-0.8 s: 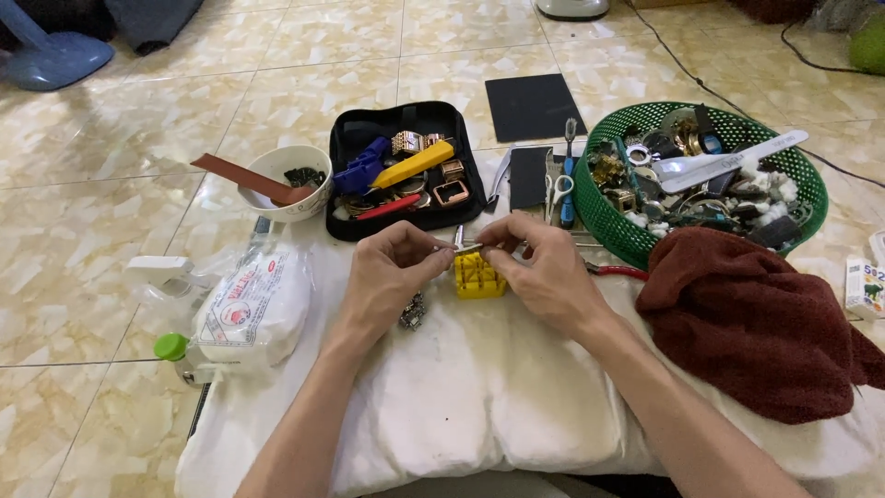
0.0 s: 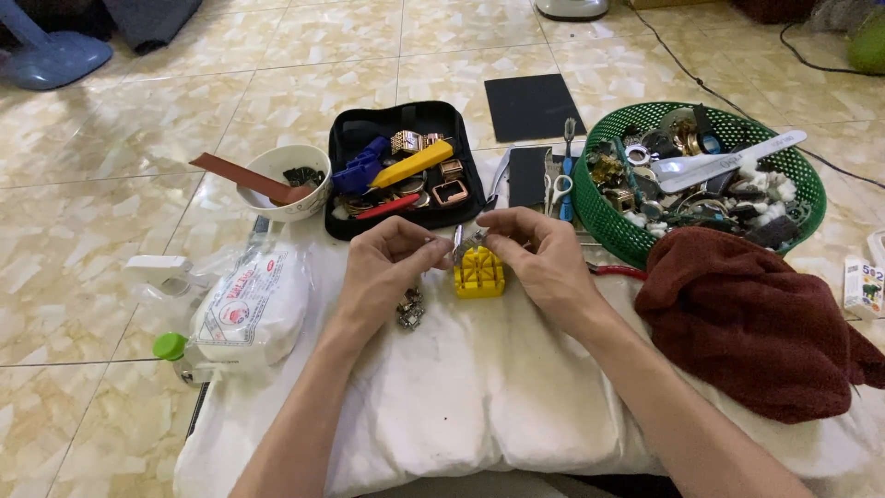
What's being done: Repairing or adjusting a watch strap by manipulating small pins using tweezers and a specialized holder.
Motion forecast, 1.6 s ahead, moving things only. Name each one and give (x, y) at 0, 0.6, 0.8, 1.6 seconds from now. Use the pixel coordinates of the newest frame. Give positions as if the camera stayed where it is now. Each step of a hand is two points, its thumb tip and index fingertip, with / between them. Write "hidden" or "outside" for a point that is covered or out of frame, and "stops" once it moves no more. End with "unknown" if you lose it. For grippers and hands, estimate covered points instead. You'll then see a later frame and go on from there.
silver metal watch strap: (466, 243) (453, 241) (440, 254) (455, 240)
right hand: (488, 243)/(475, 223) (472, 250)/(470, 233) (450, 278)/(451, 252) (469, 246)/(460, 236)

